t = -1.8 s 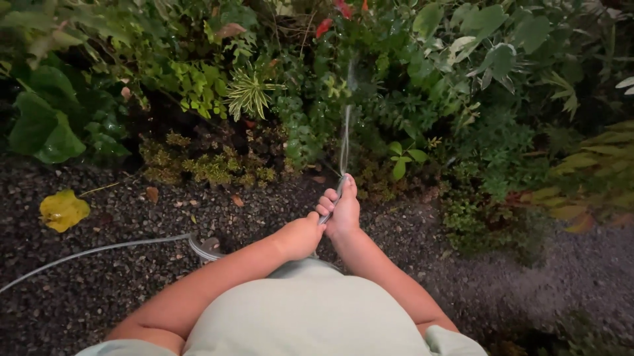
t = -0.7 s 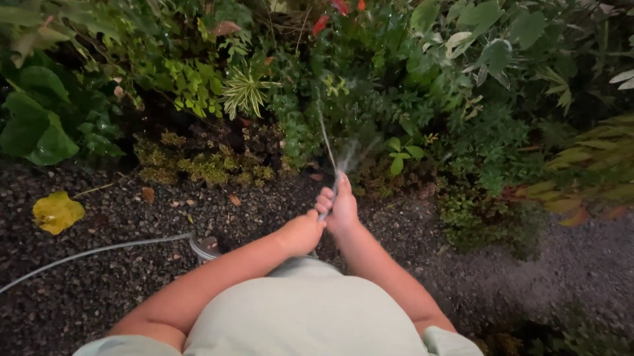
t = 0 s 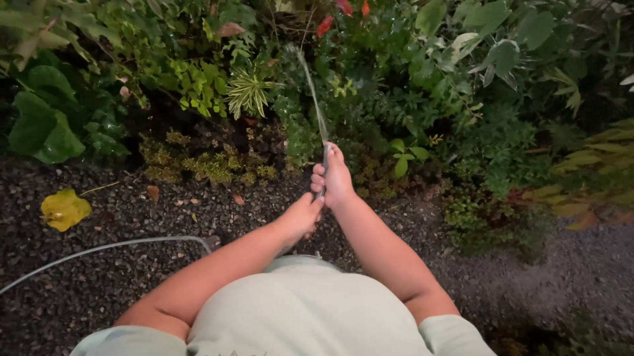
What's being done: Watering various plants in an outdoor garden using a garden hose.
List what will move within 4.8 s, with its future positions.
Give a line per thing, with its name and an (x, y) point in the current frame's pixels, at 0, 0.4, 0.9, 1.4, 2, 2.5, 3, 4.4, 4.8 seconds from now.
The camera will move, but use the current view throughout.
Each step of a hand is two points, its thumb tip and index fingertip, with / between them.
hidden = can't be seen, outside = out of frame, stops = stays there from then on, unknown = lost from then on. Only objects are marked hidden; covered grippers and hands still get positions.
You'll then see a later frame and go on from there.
grey garden hose: (319, 196) (295, 232) (281, 246) (283, 240) (283, 239) (252, 214) (205, 193) (216, 201) (285, 197)
left hand: (321, 199)/(321, 209) (260, 229)/(260, 243) (213, 258)/(207, 281) (213, 252)/(207, 277) (212, 251)/(204, 276) (187, 228)/(181, 252) (148, 207)/(141, 233) (157, 216)/(150, 244) (214, 210)/(206, 238)
right hand: (331, 150)/(326, 145) (345, 135)/(341, 131) (327, 148)/(325, 143) (347, 135)/(345, 128) (348, 120)/(344, 116) (315, 86)/(311, 83) (267, 57)/(261, 52) (285, 62)/(279, 60) (372, 80)/(369, 78)

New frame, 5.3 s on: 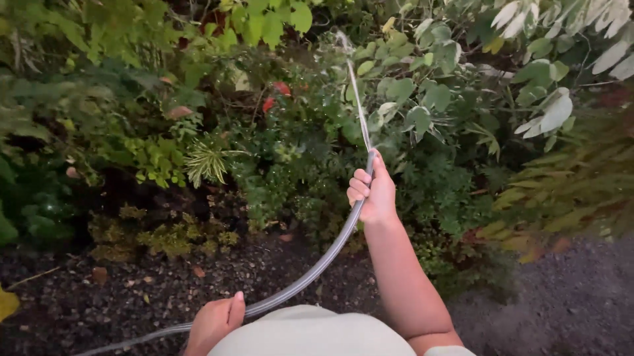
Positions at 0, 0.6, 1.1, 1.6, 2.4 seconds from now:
grey garden hose: (312, 274) (332, 278) (331, 281) (332, 292) (322, 294)
left hand: (244, 293)/(231, 324) (266, 292)/(254, 322) (263, 296)/(250, 327) (264, 304)/(249, 336) (249, 316)/(237, 350)
right hand: (375, 159)/(373, 157) (393, 166)/(391, 162) (392, 171)/(389, 166) (382, 171)/(382, 170) (387, 187)/(385, 183)

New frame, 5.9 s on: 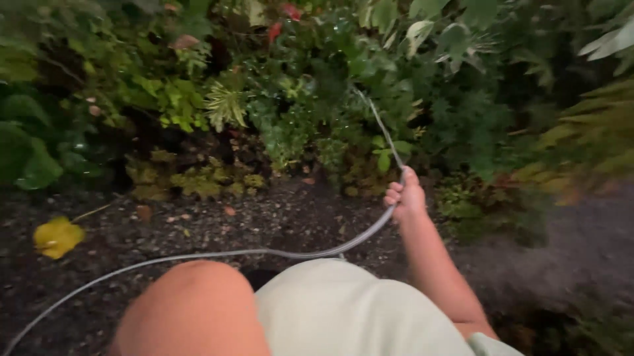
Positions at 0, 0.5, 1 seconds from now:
grey garden hose: (322, 253) (335, 248) (340, 242)

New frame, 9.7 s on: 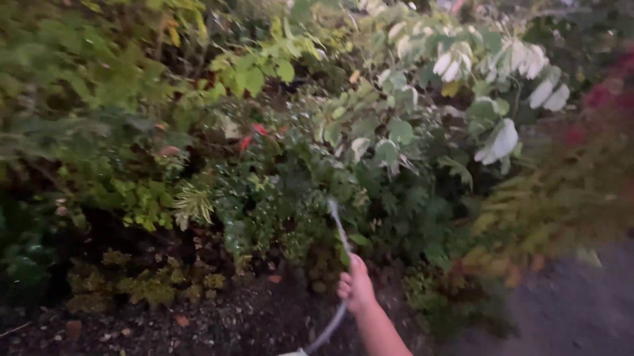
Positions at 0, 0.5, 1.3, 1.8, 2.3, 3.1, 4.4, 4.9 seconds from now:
grey garden hose: (322, 337) (306, 323) (295, 323) (293, 341) (283, 330) (203, 323) (241, 340) (288, 339)
right hand: (353, 257)/(348, 257) (328, 243)/(325, 239) (307, 242)/(297, 238) (304, 266)/(296, 260) (302, 273)/(296, 267) (231, 257)/(227, 253) (312, 284)/(312, 280) (372, 312)/(375, 308)

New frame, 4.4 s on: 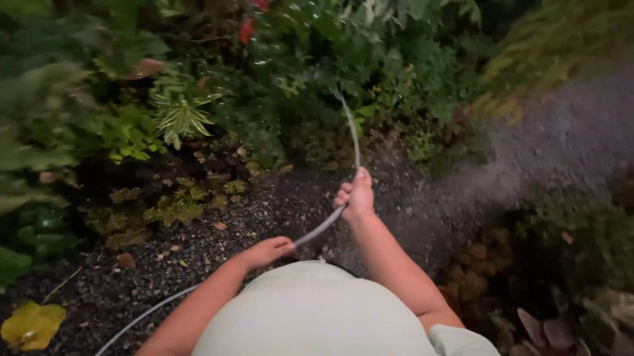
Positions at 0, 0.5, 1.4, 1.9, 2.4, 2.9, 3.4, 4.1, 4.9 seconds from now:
grey garden hose: (312, 234) (344, 220) (408, 192) (433, 205) (411, 208) (398, 210) (405, 208) (407, 198) (398, 202)
left hand: (295, 245)/(297, 247) (322, 231)/(318, 225) (401, 196)/(381, 211) (430, 199)/(409, 208) (414, 197)/(392, 216) (402, 199)/(384, 222) (407, 194)/(390, 215) (404, 190)/(386, 211) (396, 193)/(382, 214)
right hand: (361, 173)/(358, 169) (411, 179)/(411, 175) (444, 151)/(438, 149) (474, 183)/(472, 179) (439, 177)/(437, 180) (419, 174)/(415, 176) (424, 176)/(421, 176) (432, 158)/(429, 163) (407, 161)/(402, 161)

